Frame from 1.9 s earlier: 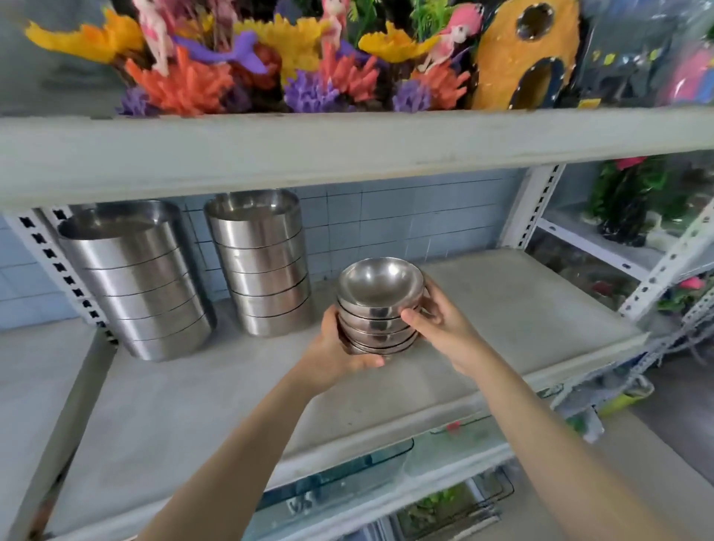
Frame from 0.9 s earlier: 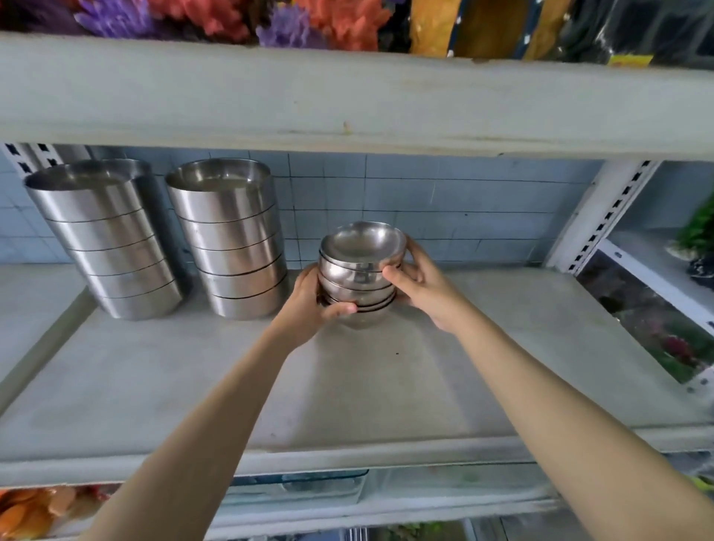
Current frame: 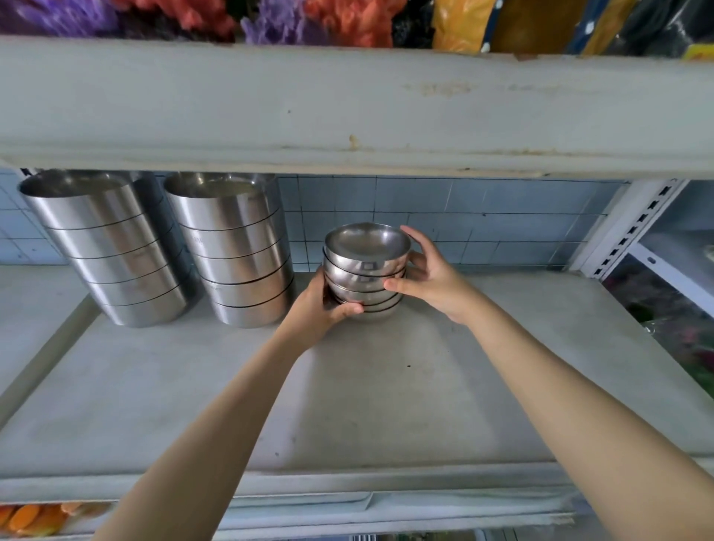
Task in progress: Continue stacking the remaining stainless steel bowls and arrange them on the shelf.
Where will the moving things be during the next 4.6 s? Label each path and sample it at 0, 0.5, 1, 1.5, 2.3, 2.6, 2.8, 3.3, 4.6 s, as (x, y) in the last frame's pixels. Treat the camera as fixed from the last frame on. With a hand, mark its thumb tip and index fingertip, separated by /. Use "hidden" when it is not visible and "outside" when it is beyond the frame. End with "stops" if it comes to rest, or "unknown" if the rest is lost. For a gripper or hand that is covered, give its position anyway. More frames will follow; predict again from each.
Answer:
stack of small steel bowls: (366, 268) (366, 266) (366, 267) (366, 264) (357, 262) (351, 267) stops
left hand: (363, 310)/(341, 269) (369, 306)/(337, 262) (360, 282)/(334, 247) (355, 287)/(340, 249) (355, 285)/(325, 247) (318, 329)/(289, 289) (211, 389)/(210, 346) outside outside
right hand: (380, 290)/(395, 229) (382, 275)/(393, 232) (381, 273)/(395, 224) (383, 277)/(397, 229) (374, 271)/(392, 221) (393, 315)/(408, 278) (305, 368)/(317, 327) outside outside

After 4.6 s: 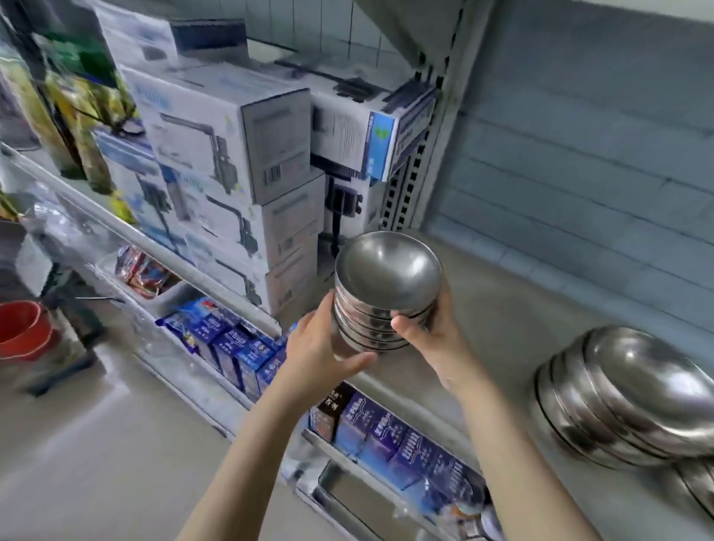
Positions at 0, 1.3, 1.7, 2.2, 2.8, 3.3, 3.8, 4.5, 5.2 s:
stack of small steel bowls: (386, 290) hidden hidden hidden hidden hidden hidden outside hidden

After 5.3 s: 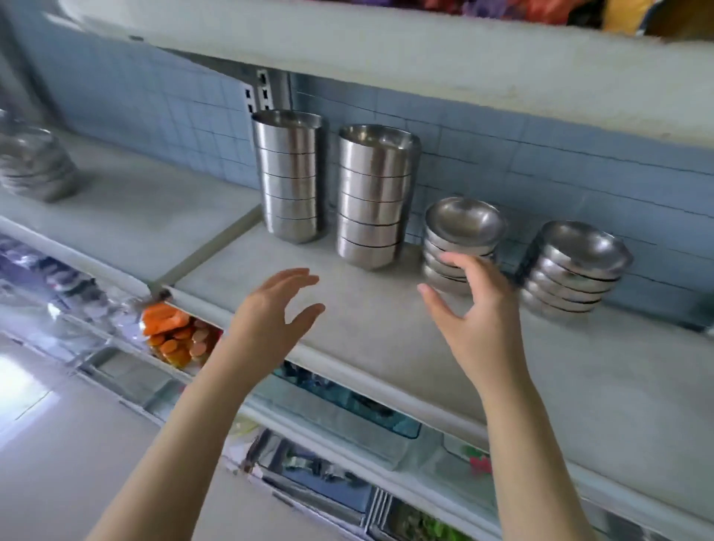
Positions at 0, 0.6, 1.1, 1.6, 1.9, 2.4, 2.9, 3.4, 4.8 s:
left hand: (323, 305)/(323, 275) outside outside outside outside outside outside outside outside
right hand: (425, 285)/(439, 259) (29, 226)/(48, 198) outside outside outside outside outside outside outside

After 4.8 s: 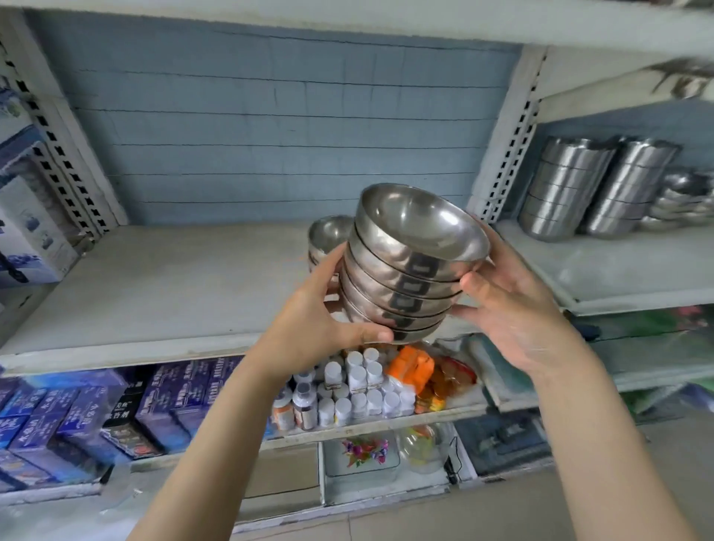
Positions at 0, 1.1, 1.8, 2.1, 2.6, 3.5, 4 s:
stack of small steel bowls: (409, 263) outside outside outside outside stops
left hand: (394, 336)/(365, 249) outside outside outside outside outside (637, 316)/(616, 298)
right hand: (453, 280)/(451, 220) outside outside outside outside outside (673, 277)/(666, 255)

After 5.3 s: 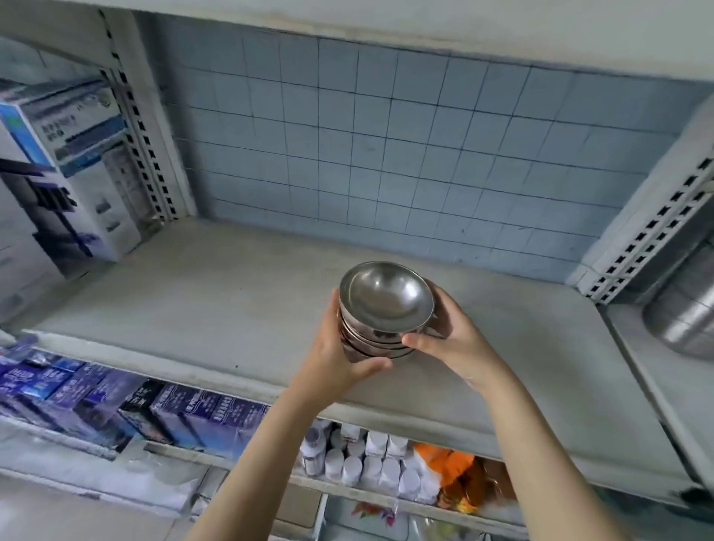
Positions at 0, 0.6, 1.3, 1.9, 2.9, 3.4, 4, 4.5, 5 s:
stack of small steel bowls: (384, 309) (376, 313) (380, 309) outside outside outside outside outside outside
left hand: (396, 363)/(346, 294) (387, 342)/(360, 283) (378, 371)/(356, 308) (651, 447)/(614, 336) outside outside outside outside outside
right hand: (395, 344)/(410, 286) (393, 346)/(419, 279) (401, 346)/(415, 284) (704, 434)/outside outside outside outside outside outside

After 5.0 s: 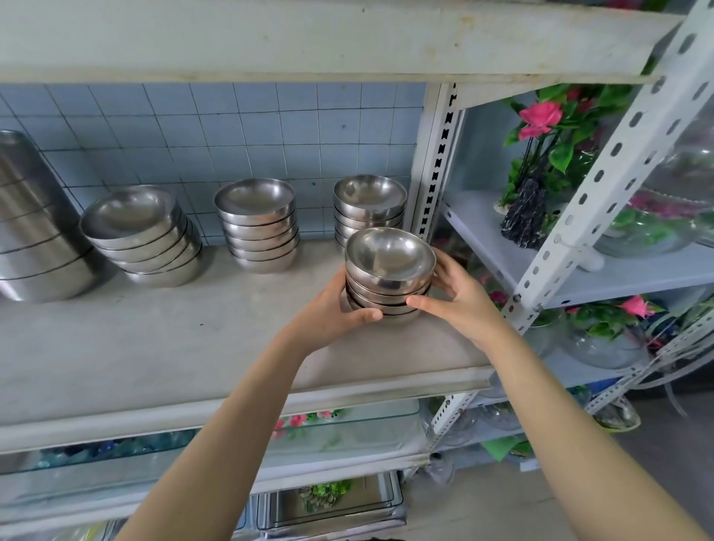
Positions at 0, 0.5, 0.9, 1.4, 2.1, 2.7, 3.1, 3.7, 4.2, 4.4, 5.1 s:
stack of small steel bowls: (142, 236) (142, 236) (142, 236) (142, 236) (148, 231) (160, 232) (161, 231) (155, 232) (155, 231) (151, 231) (148, 231)
left hand: (376, 317)/(365, 272) (378, 318)/(366, 271) (378, 316)/(366, 271) (246, 301)/(226, 264) (154, 287)/(131, 259) (155, 284)/(133, 257) (150, 277)/(134, 252) (146, 271)/(135, 254) (145, 272)/(137, 257) (139, 260)/(111, 234) (126, 249)/(114, 220)
right hand: (404, 304)/(422, 246) (408, 288)/(423, 232) (407, 288)/(425, 230) (291, 256)/(304, 194) (159, 270)/(206, 225) (175, 269)/(199, 232) (175, 268)/(199, 236) (148, 256)/(182, 221) (150, 256)/(185, 212) (132, 241)/(185, 202) (153, 237)/(195, 200)

